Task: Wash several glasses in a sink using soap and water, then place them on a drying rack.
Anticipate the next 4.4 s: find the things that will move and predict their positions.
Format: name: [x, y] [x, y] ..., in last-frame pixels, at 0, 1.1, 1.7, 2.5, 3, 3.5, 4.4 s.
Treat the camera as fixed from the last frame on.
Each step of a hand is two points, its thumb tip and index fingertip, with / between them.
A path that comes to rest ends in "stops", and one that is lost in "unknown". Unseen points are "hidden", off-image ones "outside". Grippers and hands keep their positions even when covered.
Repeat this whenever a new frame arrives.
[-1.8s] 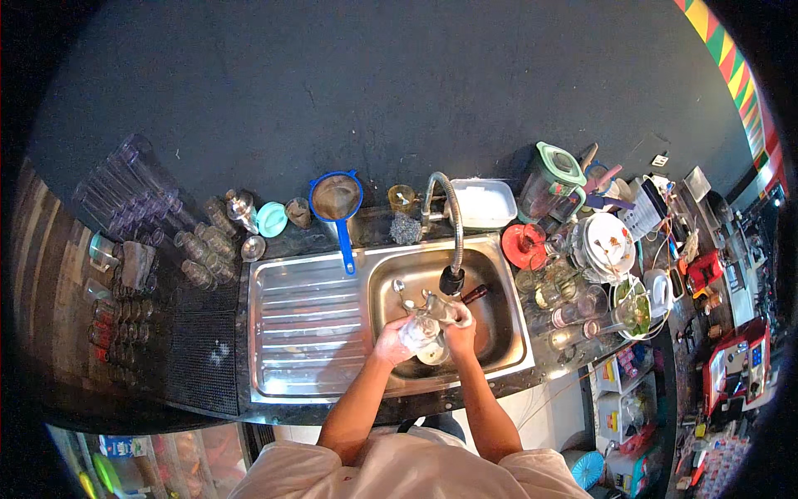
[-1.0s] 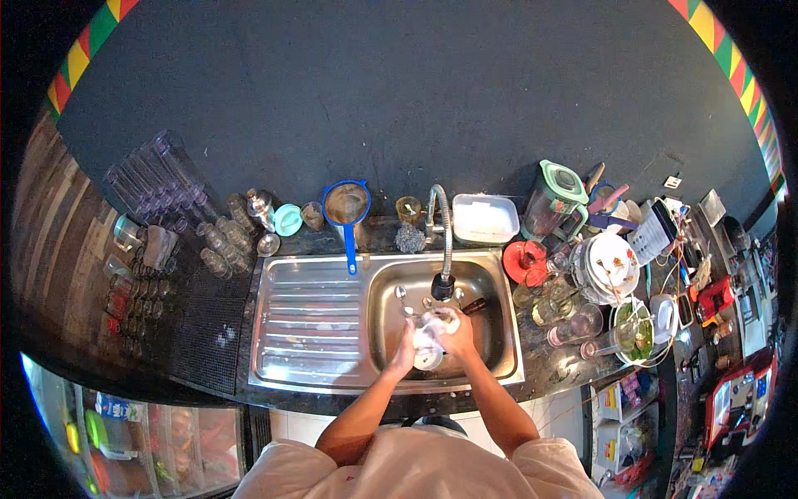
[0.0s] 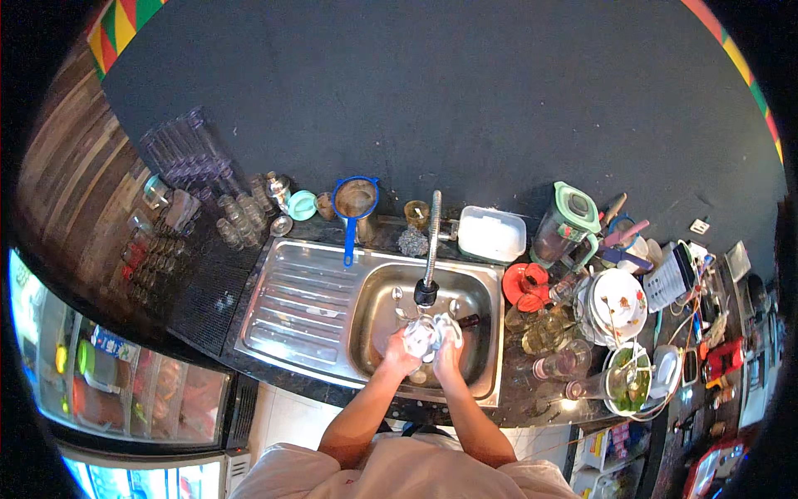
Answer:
small clear drinking glass: [418, 339] [430, 351] [416, 339] [420, 344] [410, 341] [412, 332] [408, 344]
gray dish sponge: [443, 331] [448, 336] [431, 334] [453, 326] [432, 335] [424, 333] [493, 235]
left hand: [411, 326]/[424, 322] [429, 335]/[439, 337] [412, 332]/[426, 335] [422, 336]/[431, 340] [396, 325]/[414, 323] [401, 317]/[411, 315] [395, 326]/[408, 328]
right hand: [442, 327]/[440, 320] [449, 327]/[440, 326] [425, 344]/[426, 333] [447, 334]/[451, 321] [426, 338]/[424, 330] [420, 343]/[417, 333] [477, 249]/[493, 232]

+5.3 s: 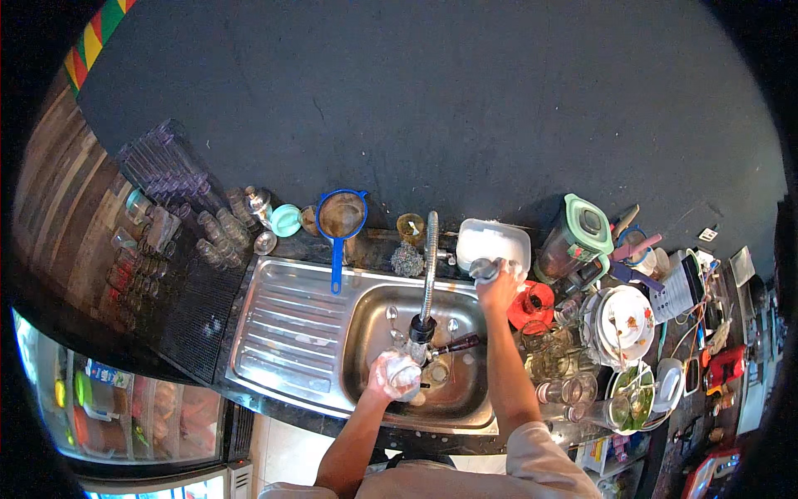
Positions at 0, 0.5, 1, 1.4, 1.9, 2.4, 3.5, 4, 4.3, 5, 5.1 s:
small clear drinking glass: [403, 374] [419, 359] [412, 368] [417, 348] [397, 363] [419, 356] [432, 345] [387, 342] [379, 338] [418, 344] [403, 346]
left hand: [390, 354]/[397, 361] [412, 344]/[424, 345] [423, 355]/[419, 349] [399, 335]/[395, 330] [398, 348]/[403, 346] [424, 327]/[426, 330] [411, 322]/[429, 330] [392, 329]/[393, 327] [363, 321]/[389, 327] [410, 324]/[427, 331] [396, 328]/[413, 332]
right hand: [488, 279]/[507, 255] [483, 273]/[485, 261] [439, 256]/[439, 253] [422, 302]/[418, 305] [443, 263]/[446, 254] [434, 341]/[431, 334] [446, 331]/[439, 324] [409, 338]/[410, 343] [414, 332]/[409, 334] [460, 347]/[454, 359] [447, 346]/[441, 356]

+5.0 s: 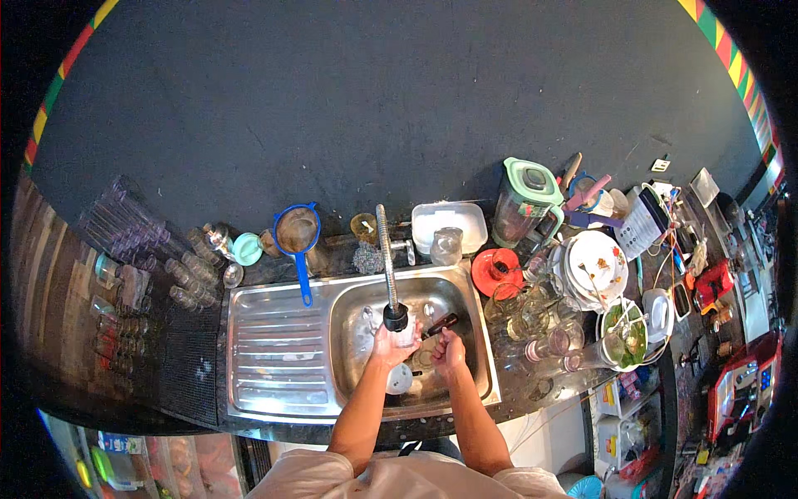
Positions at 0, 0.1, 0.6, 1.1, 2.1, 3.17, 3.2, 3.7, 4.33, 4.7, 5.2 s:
small clear drinking glass: [400, 334] [387, 340] [372, 344] [393, 346] [396, 349] [396, 346] [396, 346] [397, 350] [392, 347] [378, 355] [372, 357]
left hand: [387, 317]/[405, 320] [375, 324]/[392, 324] [380, 351]/[379, 335] [396, 343]/[401, 326] [393, 335]/[402, 333] [402, 353]/[400, 330] [402, 353]/[402, 330] [394, 340]/[403, 331] [392, 335]/[403, 334] [379, 342]/[381, 343] [372, 349]/[376, 348]
right hand: [441, 327]/[439, 340] [429, 330]/[425, 341] [406, 313]/[403, 327] [433, 323]/[436, 340] [418, 330]/[416, 338] [429, 328]/[434, 343] [429, 329]/[433, 344] [425, 328]/[429, 342] [420, 330]/[418, 339] [406, 323]/[396, 330] [395, 321]/[393, 322]

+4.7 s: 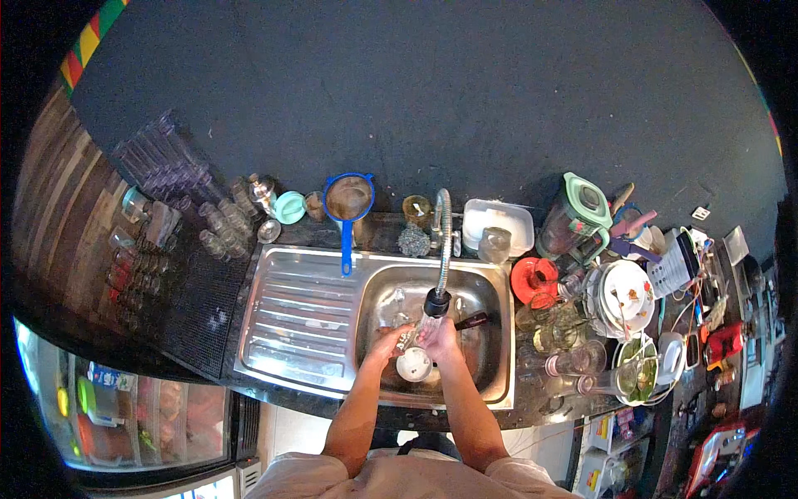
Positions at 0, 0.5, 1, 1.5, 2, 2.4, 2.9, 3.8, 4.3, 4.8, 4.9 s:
small clear drinking glass: [404, 338] [398, 339] [394, 339] [398, 340] [400, 337] [431, 334] [428, 333] [423, 333] [425, 326] [423, 338] [410, 341]
left hand: [409, 325]/[410, 327] [401, 332]/[404, 332] [395, 330]/[400, 329] [396, 328]/[402, 329] [413, 337]/[413, 326] [435, 330]/[437, 314] [424, 317]/[438, 319] [415, 321]/[423, 322] [406, 300]/[437, 310] [425, 333]/[422, 336] [420, 338]/[409, 338]
right hand: [439, 313]/[428, 317] [429, 308]/[427, 309] [427, 304]/[425, 307] [436, 307]/[429, 308] [440, 311]/[437, 310] [458, 322]/[456, 322] [456, 320]/[454, 328] [449, 314]/[446, 314] [464, 319]/[460, 319] [455, 263]/[451, 264] [442, 260]/[441, 263]

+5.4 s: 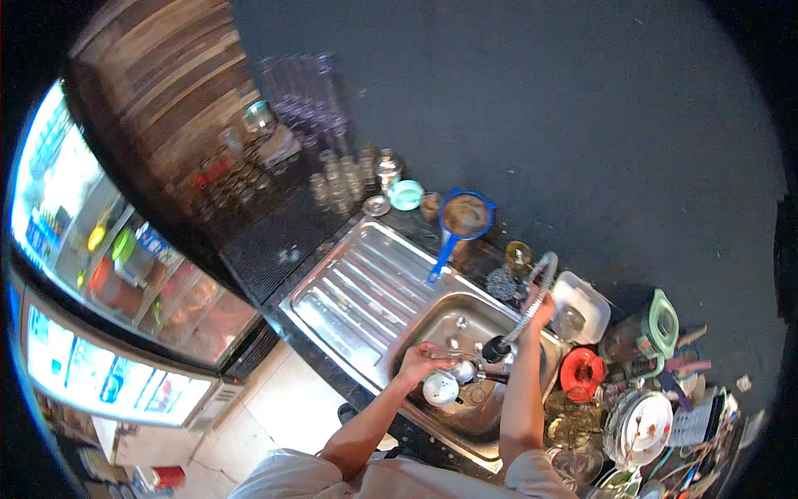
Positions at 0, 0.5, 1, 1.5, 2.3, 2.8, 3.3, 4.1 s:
small clear drinking glass: [438, 358] [314, 292] [255, 253] [253, 258] [267, 238] [288, 215] [325, 187] [315, 190]
left hand: [439, 362]/[431, 350] [330, 296]/[322, 275] [269, 264]/[254, 247] [262, 271]/[257, 252] [274, 255]/[277, 234] [295, 231]/[294, 210] [332, 202]/[326, 178] [284, 235]/[284, 226]
right hand: [515, 290]/[516, 294] [501, 349]/[494, 347] [470, 351]/[469, 349] [471, 341]/[467, 338] [414, 364]/[415, 361] [424, 364]/[422, 362] [434, 354]/[430, 359] [421, 344]/[419, 343]

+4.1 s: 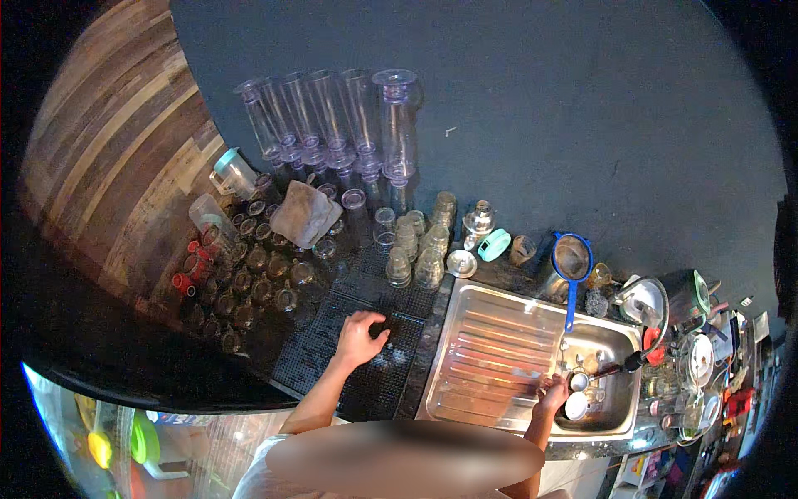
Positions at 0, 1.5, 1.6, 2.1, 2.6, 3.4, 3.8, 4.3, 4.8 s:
tall purple-tinted glass: [662, 407] [662, 407] [662, 407] [654, 404] [627, 398] [593, 390] [593, 390] [592, 382] [586, 374]
left hand: [388, 331]/[383, 320] [558, 404]/[557, 400] [570, 403]/[569, 400] [640, 411]/[637, 408] [644, 412]/[641, 388] [596, 375]/[595, 373] [596, 372]/[598, 375] [590, 359]/[598, 366] [585, 344]/[589, 348]
right hand: [559, 377]/[556, 376] [634, 420]/[632, 419] [641, 422]/[644, 423] [652, 403]/[662, 401] [619, 410]/[628, 391] [612, 371]/[611, 363] [615, 298]/[615, 289] [612, 339]/[611, 331] [596, 371]/[589, 372]

